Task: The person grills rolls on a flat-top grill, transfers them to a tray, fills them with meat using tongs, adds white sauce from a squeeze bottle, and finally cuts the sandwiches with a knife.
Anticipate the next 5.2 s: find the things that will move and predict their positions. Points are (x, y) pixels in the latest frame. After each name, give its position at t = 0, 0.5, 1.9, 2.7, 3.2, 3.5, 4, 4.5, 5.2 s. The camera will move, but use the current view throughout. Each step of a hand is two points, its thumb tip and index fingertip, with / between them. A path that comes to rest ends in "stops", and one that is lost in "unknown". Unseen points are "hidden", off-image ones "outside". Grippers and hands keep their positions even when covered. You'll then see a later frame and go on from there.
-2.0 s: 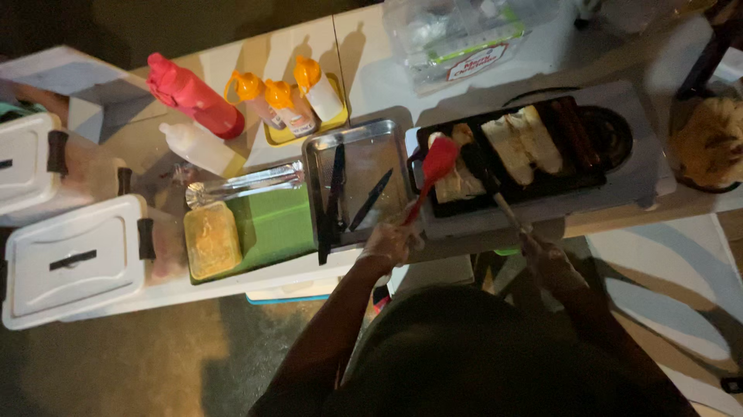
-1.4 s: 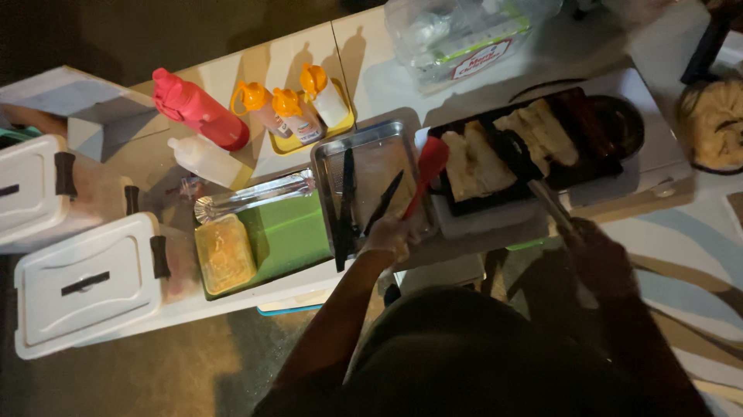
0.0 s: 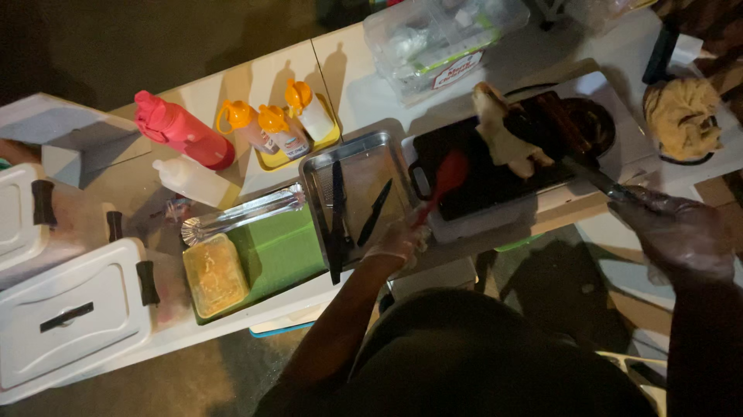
red spatula: (442, 185) (404, 186) (399, 183) (372, 179) (380, 184) (426, 185) (420, 183) (429, 176) (438, 158)
metal tongs with black tips: (575, 166) (505, 227) (477, 139) (514, 215) (511, 188) (522, 190) (564, 191) (573, 189) (531, 96)
split bread roll: (497, 122) (466, 170) (461, 176) (462, 173) (462, 161) (462, 174) stops
left hand: (420, 228)/(420, 221) (396, 236)/(399, 220) (385, 238)/(386, 224) (364, 241)/(361, 214) (377, 244)/(372, 220) (414, 236)/(413, 223) (407, 237)/(405, 226) (417, 229)/(415, 214) (428, 211)/(430, 208)
right hand: (625, 217)/(628, 216) (547, 269)/(553, 252) (494, 184)/(489, 187) (540, 241)/(530, 219) (553, 230)/(543, 217) (554, 232)/(541, 213) (581, 226)/(593, 196) (603, 239)/(589, 214) (541, 134)/(541, 145)

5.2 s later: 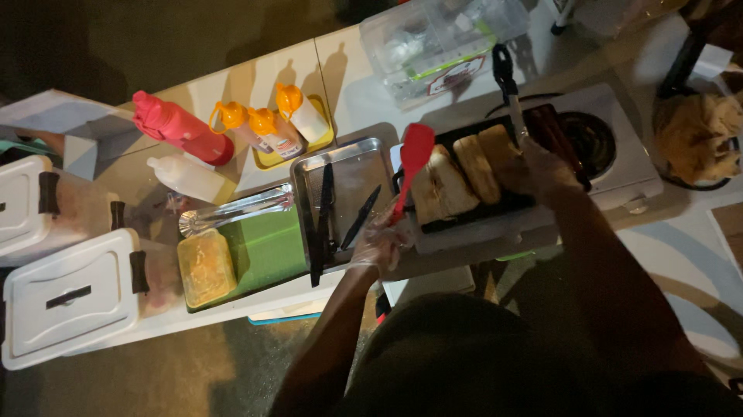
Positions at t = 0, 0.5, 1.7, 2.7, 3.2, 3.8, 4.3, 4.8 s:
red spatula: (411, 168) (402, 170) (420, 189) (322, 213) (339, 208) (331, 196) stops
metal tongs with black tips: (514, 110) (510, 114) (525, 225) (498, 197) (443, 203) (411, 181) (378, 167) (354, 154)
clear tub of yellow food: (207, 268) (207, 268) (207, 268) (207, 268) (207, 268) (207, 264) (245, 253) (93, 263)
left hand: (394, 221)/(399, 218) (390, 234)/(390, 208) (401, 236)/(401, 214) (323, 262)/(321, 233) (336, 243)/(340, 231) (205, 271)/(185, 282) (246, 289)/(241, 288) (70, 301)/(67, 297)
right hand: (522, 149)/(523, 160) (558, 145)/(542, 162) (556, 268)/(548, 257) (510, 264)/(501, 251) (445, 261)/(455, 252) (432, 250)/(435, 238) (412, 235)/(409, 223) (377, 218)/(367, 207)

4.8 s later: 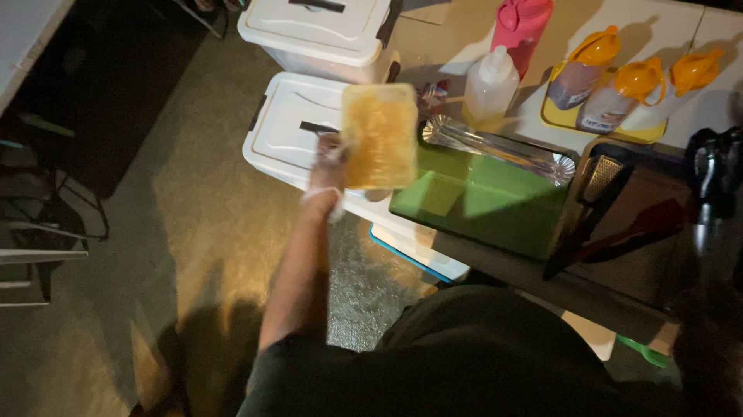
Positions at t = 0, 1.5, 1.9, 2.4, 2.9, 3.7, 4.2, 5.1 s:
metal tongs with black tips: (711, 214) (526, 232) (563, 250) outside outside outside outside (520, 232)
split bread roll: outside outside outside outside outside outside outside (458, 208)
clear tub of yellow food: (380, 136) (349, 137) stops
long foil tray: (497, 149) (474, 214) stops
left hand: (344, 157)/(338, 149) (380, 180)/(372, 160) (390, 182)/(379, 164) (517, 219)/(515, 194) (612, 280)/(612, 250) (639, 325)/(647, 303) (636, 324)/(640, 301) (407, 256)/(406, 241)
right hand: (668, 290)/(665, 271) (590, 275)/(579, 244) (617, 296)/(627, 259) outside outside outside outside (560, 257)/(561, 235)

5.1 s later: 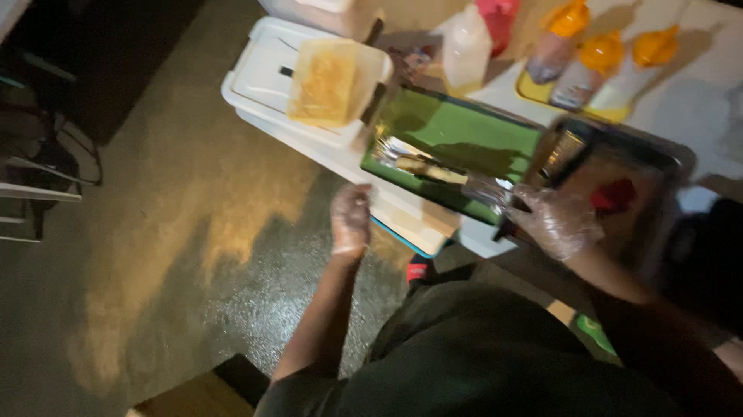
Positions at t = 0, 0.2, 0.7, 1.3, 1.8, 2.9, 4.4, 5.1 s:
metal tongs with black tips: (476, 188) (455, 177) (454, 177) (461, 164) (466, 160) (465, 146) (573, 131) outside
split bread roll: (427, 169) (414, 161) (415, 161) (412, 163) (415, 167) (417, 158) (405, 150) (410, 150)
left hand: (362, 196)/(363, 182) (375, 200)/(373, 180) (372, 185)/(380, 165) (390, 171)/(391, 144) (389, 172)/(393, 163) (399, 170)/(398, 163) (397, 166)/(397, 153) (498, 216)/(515, 191)
right hand: (509, 212)/(514, 194) (488, 198)/(493, 174) (486, 190)/(489, 196) (489, 179)/(500, 174) (506, 173)/(509, 166) (555, 147)/(518, 150) (559, 186)/(559, 185) outside

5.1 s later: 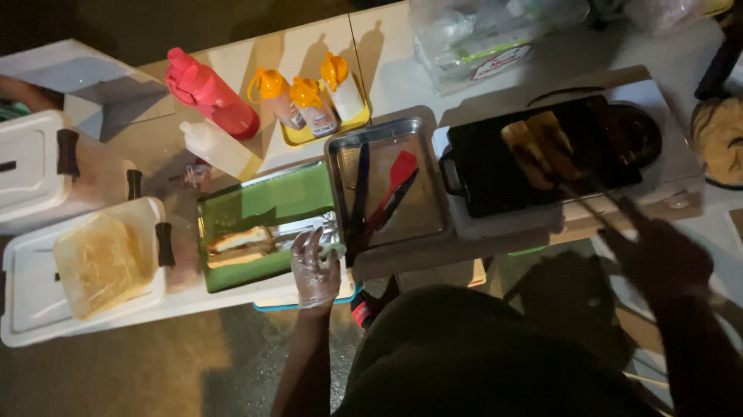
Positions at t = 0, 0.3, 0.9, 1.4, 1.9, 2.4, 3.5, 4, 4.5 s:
metal tongs with black tips: (592, 197) (575, 193) (600, 183) (591, 183) (584, 183) (618, 189) (583, 205) (593, 181) (615, 174)
split bread roll: (540, 149) (533, 145) (529, 151) (527, 152) (524, 152) (536, 152) (534, 154) (530, 142) (541, 145)
left hand: (331, 250)/(319, 229) (349, 260)/(334, 237) (364, 264)/(351, 239) (369, 266)/(359, 241) (382, 253)/(359, 236) (535, 193)/(525, 162) (407, 209)/(386, 180) (401, 215)/(382, 186) (386, 224)/(361, 202)
right hand: (603, 232)/(627, 200) (603, 235)/(605, 212) (626, 217)/(638, 208) (626, 219)/(628, 208) (626, 220)/(615, 208) (652, 231)/(633, 214) (605, 239)/(622, 208) (641, 218)/(636, 219) (651, 210)/(659, 203)

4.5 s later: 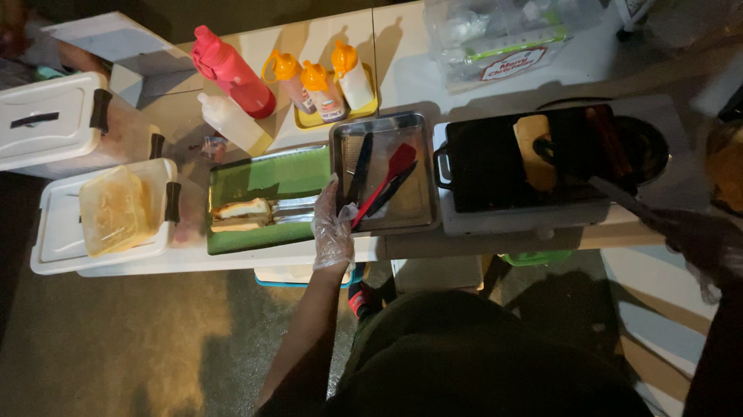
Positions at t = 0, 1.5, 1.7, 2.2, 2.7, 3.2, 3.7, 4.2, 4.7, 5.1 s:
metal tongs with black tips: (606, 189) (307, 211) (306, 209) (343, 197) (335, 193) (316, 193) (384, 153) (656, 195) (647, 189) (603, 208)
split bread roll: (535, 152) (270, 217) (283, 214) (294, 215) (295, 213) (285, 212) (286, 212) (301, 213) stops
left hand: (353, 206)/(336, 183) (233, 250)/(217, 228) (264, 251)/(255, 224) (269, 237)/(273, 222) (272, 233)/(278, 235) (271, 233)/(276, 225) (276, 236)/(271, 221) (299, 229)/(294, 212) (356, 235)/(351, 214) (355, 235)/(349, 217)
right hand: (637, 229)/(650, 224) (340, 215)/(336, 197) (341, 218)/(342, 196) (388, 212)/(372, 199) (379, 211)/(367, 199) (340, 201)/(347, 189) (407, 197)/(419, 184) (656, 235)/(673, 241) (641, 235)/(655, 232) (605, 246)/(610, 236)

